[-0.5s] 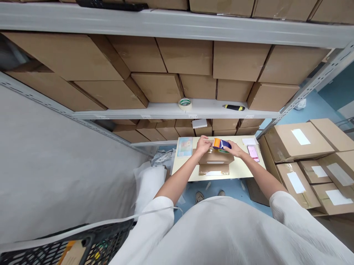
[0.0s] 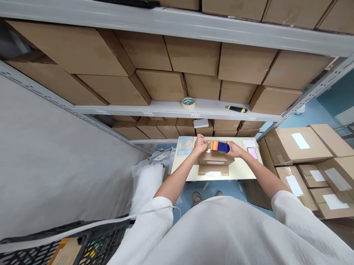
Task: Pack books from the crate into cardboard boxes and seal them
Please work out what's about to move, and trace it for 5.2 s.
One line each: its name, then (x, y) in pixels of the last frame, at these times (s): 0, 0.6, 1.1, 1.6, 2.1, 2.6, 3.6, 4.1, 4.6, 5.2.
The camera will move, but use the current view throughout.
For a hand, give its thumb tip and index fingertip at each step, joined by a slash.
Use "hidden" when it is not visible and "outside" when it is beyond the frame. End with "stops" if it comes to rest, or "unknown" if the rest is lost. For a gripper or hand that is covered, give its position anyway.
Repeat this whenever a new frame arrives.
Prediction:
orange and blue tape dispenser: (220, 146) (216, 147) (213, 146) (210, 146) (212, 146) (216, 147) (253, 148) (242, 149) (240, 150) (242, 155)
right hand: (226, 153)/(223, 147) (221, 152)/(222, 147) (221, 151)/(221, 146) (219, 151)/(220, 146) (219, 151)/(219, 144) (225, 150)/(222, 146) (259, 152)/(257, 149) (246, 152)/(243, 146) (240, 158)/(243, 151) (242, 161)/(242, 160)

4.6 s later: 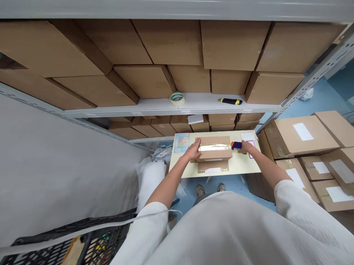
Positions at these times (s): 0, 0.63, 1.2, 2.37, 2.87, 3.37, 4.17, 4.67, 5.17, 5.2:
small cardboard box: (213, 151) (215, 151) (213, 153) (210, 145) (211, 147) (208, 141) (207, 144) stops
orange and blue tape dispenser: (237, 145) (239, 150) (239, 154) stops
left hand: (202, 153)/(201, 138) (202, 154)/(202, 139) (211, 144)/(200, 135) (197, 153)/(194, 148) (199, 141)/(192, 136) (186, 140)/(188, 140) (201, 152)/(200, 135) (201, 159)/(203, 136) stops
right hand: (238, 153)/(241, 145) (240, 156)/(241, 155) (216, 144)/(227, 134) (225, 151)/(228, 150) (223, 144)/(226, 138) (234, 139)/(229, 138) (217, 144)/(214, 143) (222, 154)/(224, 137) (223, 153)/(217, 135) (223, 154)/(217, 135)

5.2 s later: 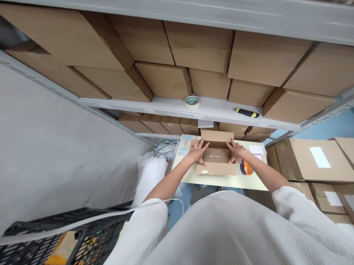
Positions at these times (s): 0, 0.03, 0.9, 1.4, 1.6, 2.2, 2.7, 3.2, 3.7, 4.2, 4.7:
light blue book: (186, 145) (186, 145) (187, 146) (187, 145) (183, 142) (213, 145) (216, 159) (216, 159) hidden hidden hidden
left hand: (206, 167)/(209, 144) (206, 167)/(209, 144) (184, 149)/(180, 148) (185, 151)/(182, 148) (183, 147)/(178, 145) (204, 144)/(203, 140) (200, 139)/(202, 138) (195, 164)/(202, 153) (200, 155)/(197, 147) (207, 156)/(210, 151) (215, 162)/(218, 155)
right hand: (229, 165)/(225, 144) (229, 165)/(225, 144) (230, 167)/(227, 144) (230, 167)/(227, 143) (229, 167)/(227, 143) (229, 165)/(230, 141) (239, 147)/(242, 137) (232, 149)/(236, 138) (233, 148)/(231, 146) (229, 154)/(230, 150) (237, 158)/(237, 157)

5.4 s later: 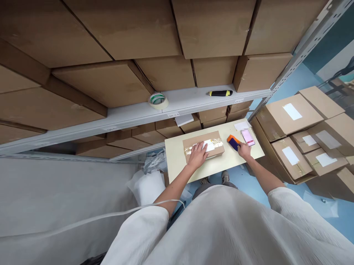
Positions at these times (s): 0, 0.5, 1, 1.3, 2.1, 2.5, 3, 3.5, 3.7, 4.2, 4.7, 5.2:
orange and blue tape dispenser: (234, 142) (215, 132) (210, 137) (209, 140) (212, 139) (207, 143) (205, 142) (202, 142) (203, 142) (203, 143) (203, 143) (226, 136)
left hand: (207, 152)/(207, 145) (203, 151)/(206, 144) (199, 152)/(200, 145) (199, 152)/(200, 145) (203, 142)/(197, 139) (194, 145)/(187, 142) (177, 152)/(169, 151) (176, 150)/(169, 149) (182, 150)/(177, 150) (184, 153)/(183, 149) (195, 155)/(191, 142) (194, 154)/(191, 142)
right hand: (237, 146)/(237, 145) (224, 134)/(223, 133) (217, 145)/(216, 136) (215, 144)/(215, 137) (216, 144)/(216, 137) (216, 145)/(213, 141) (217, 145)/(211, 140) (213, 144)/(204, 138) (213, 144)/(203, 138) (212, 145)/(206, 138) (214, 145)/(209, 141) (239, 137)/(235, 133)

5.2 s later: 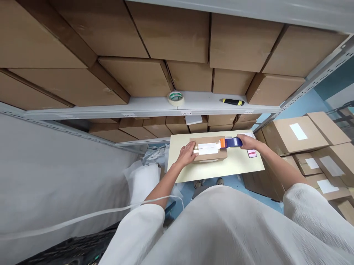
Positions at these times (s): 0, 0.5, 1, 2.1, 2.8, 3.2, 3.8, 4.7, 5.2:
orange and blue tape dispenser: (231, 143) (244, 143) (242, 145) (239, 145) (209, 101) (203, 101) stops
left hand: (197, 154)/(197, 142) (197, 154)/(197, 142) (197, 154)/(197, 142) (196, 153)/(198, 142) (197, 154)/(199, 143) (197, 155)/(200, 145) (214, 155)/(220, 147) (245, 142)/(246, 138) (247, 134)/(247, 132)
right hand: (244, 146)/(240, 141) (254, 147)/(253, 143) (252, 148)/(248, 144) (240, 145)/(241, 146) (216, 107)/(213, 103) (211, 104)/(208, 99) (241, 149)/(238, 147) (250, 139)/(249, 137) (251, 133)/(250, 130)

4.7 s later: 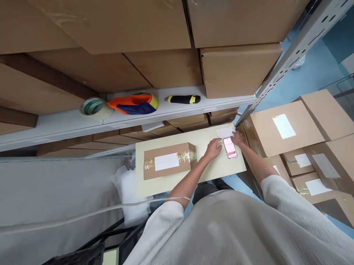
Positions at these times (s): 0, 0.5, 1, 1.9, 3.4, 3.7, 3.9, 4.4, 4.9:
white shipping label: (225, 132) (226, 131) (224, 131) (224, 131) (205, 132) (195, 133) (183, 139) (170, 149) (177, 155)
left hand: (220, 145)/(222, 139) (224, 134)/(224, 130) (225, 133)/(223, 128) (222, 135)/(222, 129) (198, 131)/(198, 126) unknown
right hand: (231, 137)/(231, 133) (229, 131)/(228, 126) (225, 133)/(223, 128) (227, 132)/(224, 128) (219, 139)/(218, 133) (202, 138)/(202, 136) (190, 141)/(191, 139) (167, 158)/(174, 155) (180, 159)/(177, 149)

